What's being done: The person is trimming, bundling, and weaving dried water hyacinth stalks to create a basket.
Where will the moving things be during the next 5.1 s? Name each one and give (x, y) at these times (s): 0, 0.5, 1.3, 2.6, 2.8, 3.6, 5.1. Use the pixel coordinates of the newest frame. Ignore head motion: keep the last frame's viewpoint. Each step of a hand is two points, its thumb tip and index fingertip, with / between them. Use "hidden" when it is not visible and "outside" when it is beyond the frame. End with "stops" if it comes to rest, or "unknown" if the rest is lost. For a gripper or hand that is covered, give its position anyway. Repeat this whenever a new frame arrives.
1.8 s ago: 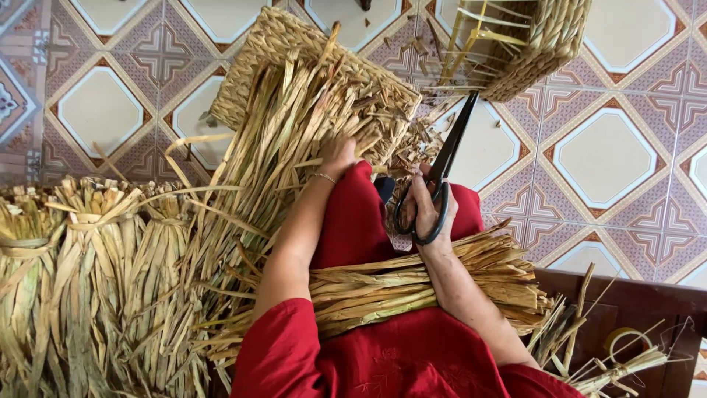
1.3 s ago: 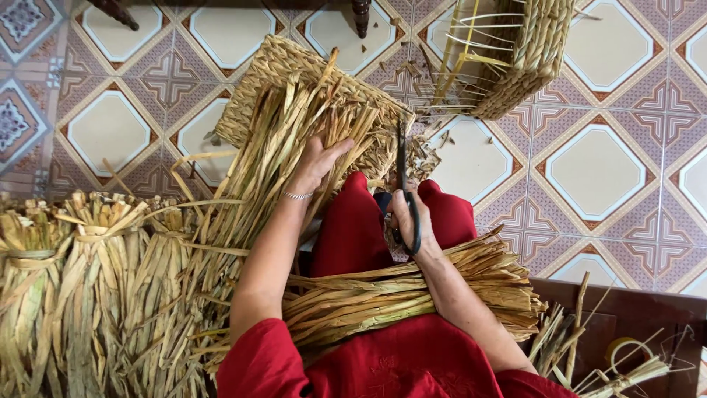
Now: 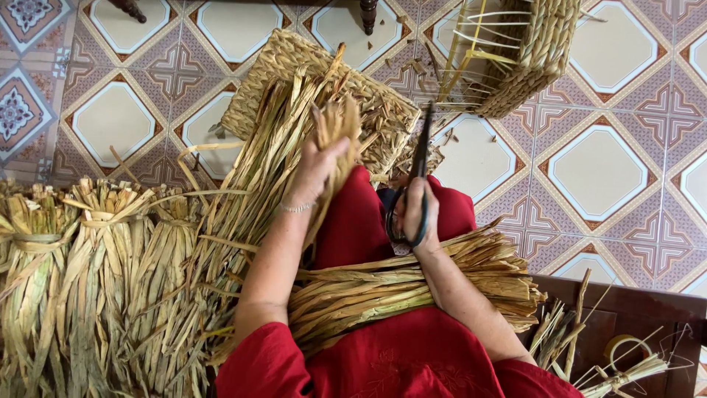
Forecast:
black scissors: (416, 184) (415, 187) (393, 188) (407, 186) (399, 187) (396, 187) (394, 189)
handful of dried hyacinth stalks: (327, 160) (313, 156) (332, 165) (320, 136) (329, 157) (339, 166) (333, 163)
left hand: (350, 141)/(354, 137) (332, 149)/(326, 149) (358, 156)/(362, 153) (337, 128)/(332, 130) (351, 151)/(348, 148) (369, 157)/(374, 147) (360, 150)/(359, 144)
right hand: (416, 179)/(398, 183) (423, 179)/(399, 187) (390, 193)/(385, 185) (407, 184)/(394, 189) (397, 186)/(388, 192) (389, 191)/(391, 188) (389, 188)/(386, 192)

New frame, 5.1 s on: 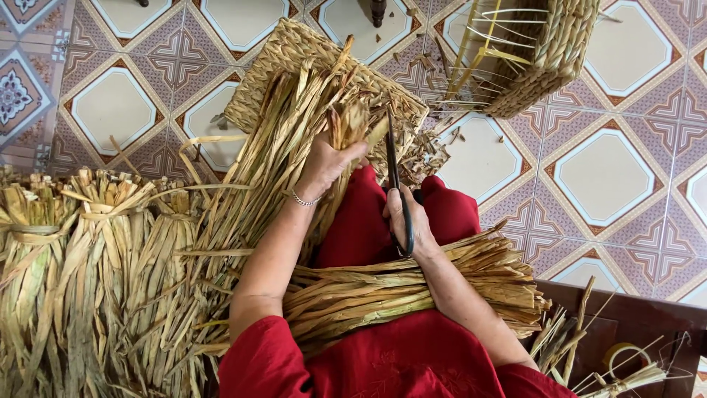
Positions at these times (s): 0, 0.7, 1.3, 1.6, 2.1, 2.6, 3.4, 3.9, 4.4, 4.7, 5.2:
black scissors: (397, 189) (414, 185) (410, 186) (395, 189) (392, 192) (392, 192) (411, 185) (397, 187) stops
handful of dried hyacinth stalks: (336, 160) (317, 151) (315, 160) (309, 155) (330, 163) (338, 172) (308, 137) (300, 146) (312, 176) (329, 169) (341, 171)
left hand: (365, 148)/(363, 141) (341, 135)/(342, 132) (327, 154)/(324, 151) (335, 151)/(319, 145) (366, 161)/(359, 140) (369, 170)/(366, 158) (313, 126)/(313, 127) (318, 143)/(310, 139) (333, 177)/(336, 158) (358, 162)/(355, 154) (367, 166)/(368, 157)
right hand: (392, 188)/(389, 192) (409, 183)/(398, 188) (408, 183)/(395, 187) (395, 190)/(386, 195) (391, 198)/(380, 194) (389, 194)/(382, 195) (414, 183)/(395, 189) (400, 188)/(386, 189) (394, 193)/(393, 178) (384, 198)/(391, 182) (388, 197)/(393, 181)

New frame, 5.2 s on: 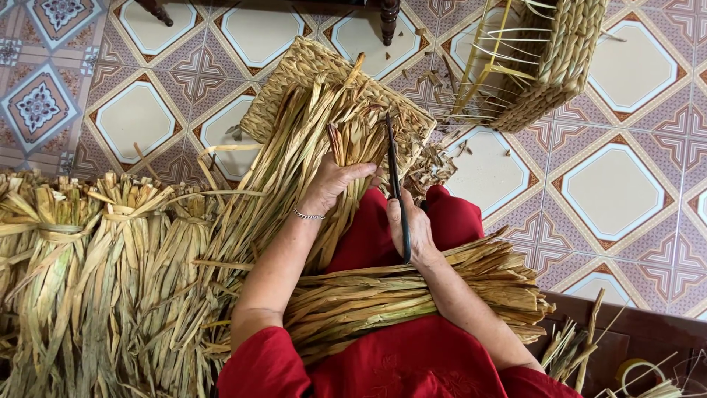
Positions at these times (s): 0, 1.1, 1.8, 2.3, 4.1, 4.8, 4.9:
black scissors: (398, 196) (402, 154) (405, 183) (404, 195) (492, 338) (601, 358) (567, 335)
large bundle of trimmed hyacinth stalks: (381, 297) (381, 297) (381, 297) (381, 297) (381, 297) (374, 251) (371, 251)
handful of dried hyacinth stalks: (347, 175) (339, 153) (328, 167) (342, 173) hidden hidden hidden
left hand: (372, 170)/(372, 162) (355, 148)/(352, 144) (358, 163)/(356, 154) (377, 170)/(375, 154) (353, 214)/(312, 160) (521, 272)/(498, 217) (523, 274)/(499, 212)
right hand: (391, 200)/(397, 186) (415, 181)/(400, 185) (399, 191)/(395, 194) (398, 193)/(396, 195) (483, 189)/(446, 186) (531, 287)/(549, 281) (514, 288)/(538, 281)

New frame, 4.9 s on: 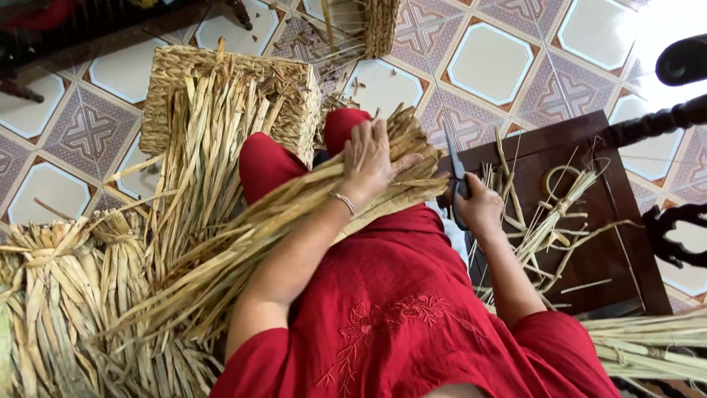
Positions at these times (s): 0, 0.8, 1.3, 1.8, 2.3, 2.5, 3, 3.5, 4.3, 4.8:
black scissors: (456, 175) (462, 188) (509, 176) stops
large bundle of trimmed hyacinth stalks: (304, 210) (321, 209) (320, 206) (320, 206) (322, 203) (318, 206) (307, 200) (315, 197) stops
single long hyacinth stalk: hidden hidden hidden (472, 199) (420, 211) (442, 226) (446, 241) (445, 220) (416, 229) (424, 229)
left hand: (424, 158)/(383, 122) (373, 173)/(357, 151) (365, 162)/(360, 132) (394, 181)/(364, 112) (386, 183)/(369, 101) (391, 192)/(373, 104) (398, 192)/(355, 113) (362, 152)/(348, 110) (351, 166)/(343, 121) (356, 163)/(353, 118)
right hand: (451, 187)/(467, 172) (455, 212)/(468, 186) (429, 186)/(438, 170) (626, 157)/(604, 155) (441, 205)/(434, 173) (419, 195)/(408, 176) (397, 175)/(393, 145) (439, 144)/(433, 127) (370, 128)/(370, 131) (377, 124)/(368, 124)

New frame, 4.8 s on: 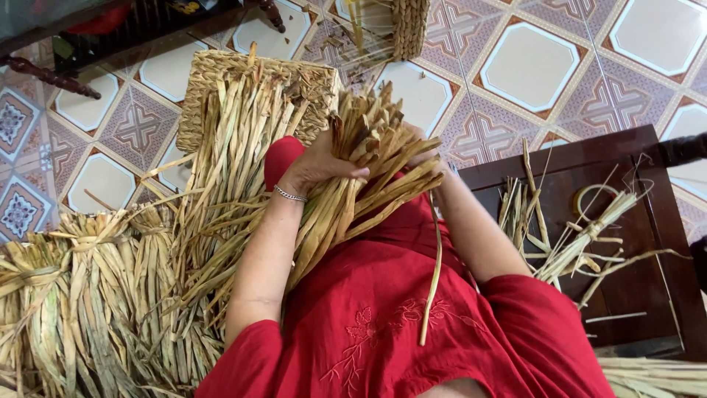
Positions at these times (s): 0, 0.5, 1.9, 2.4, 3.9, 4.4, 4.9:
large bundle of trimmed hyacinth stalks: (329, 206) (324, 214) (314, 219) (312, 220) (317, 221) (317, 221) (310, 226)
single long hyacinth stalk: (437, 241) (436, 255) (400, 191) (396, 179) (391, 166) (392, 182) (392, 192)
left hand: (365, 175)/(366, 128) (374, 174)/(377, 119) (404, 237)/(397, 141) (397, 206)/(391, 160) (401, 201)/(397, 185) (405, 209)/(400, 193) (395, 188)/(391, 183)
right hand: (394, 132)/(386, 131) (436, 214)/(439, 206) (397, 167)/(407, 162) (390, 151)/(399, 151) (390, 126)/(391, 133) (397, 110)/(396, 119) (385, 147)/(391, 146)

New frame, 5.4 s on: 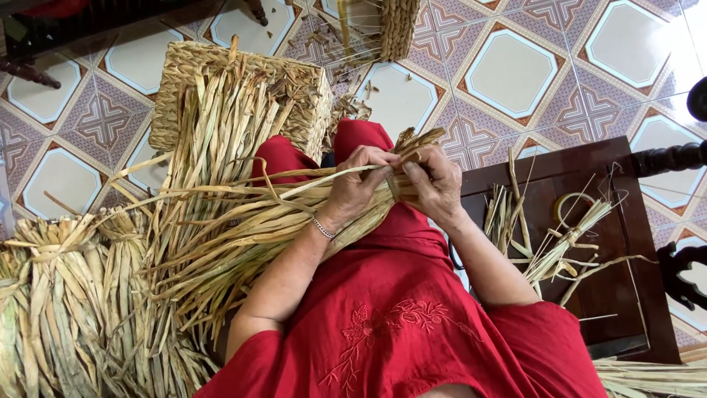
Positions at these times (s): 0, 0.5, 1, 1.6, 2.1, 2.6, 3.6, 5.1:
single long hyacinth stalk: (391, 179) (390, 176) (389, 177) (393, 179) (397, 180) (399, 177) (404, 167) (404, 163)
left hand: (390, 167)/(387, 163) (392, 150)/(385, 151) (385, 140)/(378, 145) (391, 166)/(398, 161) (394, 163)/(398, 161) (402, 159)/(394, 142) (410, 173)/(397, 156) (411, 174)/(394, 127)
right hand: (407, 161)/(409, 161) (393, 196)/(393, 190) (392, 210)/(389, 204) (388, 205)/(386, 194) (415, 181)/(420, 163) (407, 205)/(397, 192) (441, 155)/(442, 151) (400, 141)/(427, 143)

